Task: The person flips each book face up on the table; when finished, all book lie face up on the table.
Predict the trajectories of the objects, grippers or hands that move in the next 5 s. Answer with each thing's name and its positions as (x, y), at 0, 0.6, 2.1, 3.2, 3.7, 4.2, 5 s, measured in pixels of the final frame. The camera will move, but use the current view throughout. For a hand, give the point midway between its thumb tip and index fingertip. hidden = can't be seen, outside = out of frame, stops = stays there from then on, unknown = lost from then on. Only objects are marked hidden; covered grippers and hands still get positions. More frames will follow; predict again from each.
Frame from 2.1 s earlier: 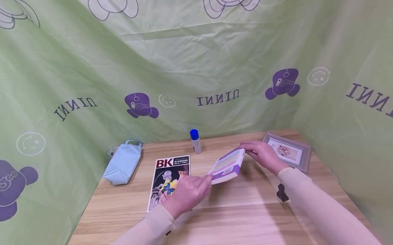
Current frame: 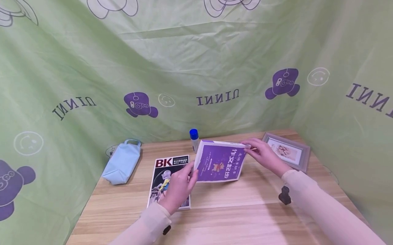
purple paperback book: (220, 162) (223, 162) (226, 170) (229, 174) stops
left hand: (198, 168) (197, 164) (206, 176) (211, 185) (212, 185) stops
right hand: (244, 147) (246, 146) (242, 151) (238, 156) (237, 156) (235, 157) (235, 158)

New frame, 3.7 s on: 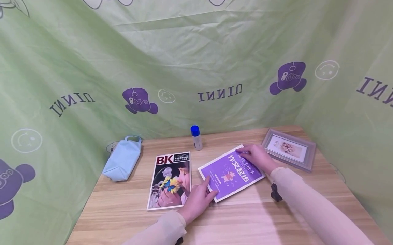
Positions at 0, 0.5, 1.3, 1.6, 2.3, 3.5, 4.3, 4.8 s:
left hand: (214, 184) (214, 185) (214, 187) (215, 184) (211, 174) (212, 182) (213, 188) (215, 192)
right hand: (239, 154) (237, 154) (237, 156) (241, 158) (248, 172) (245, 167) (242, 163) (240, 160)

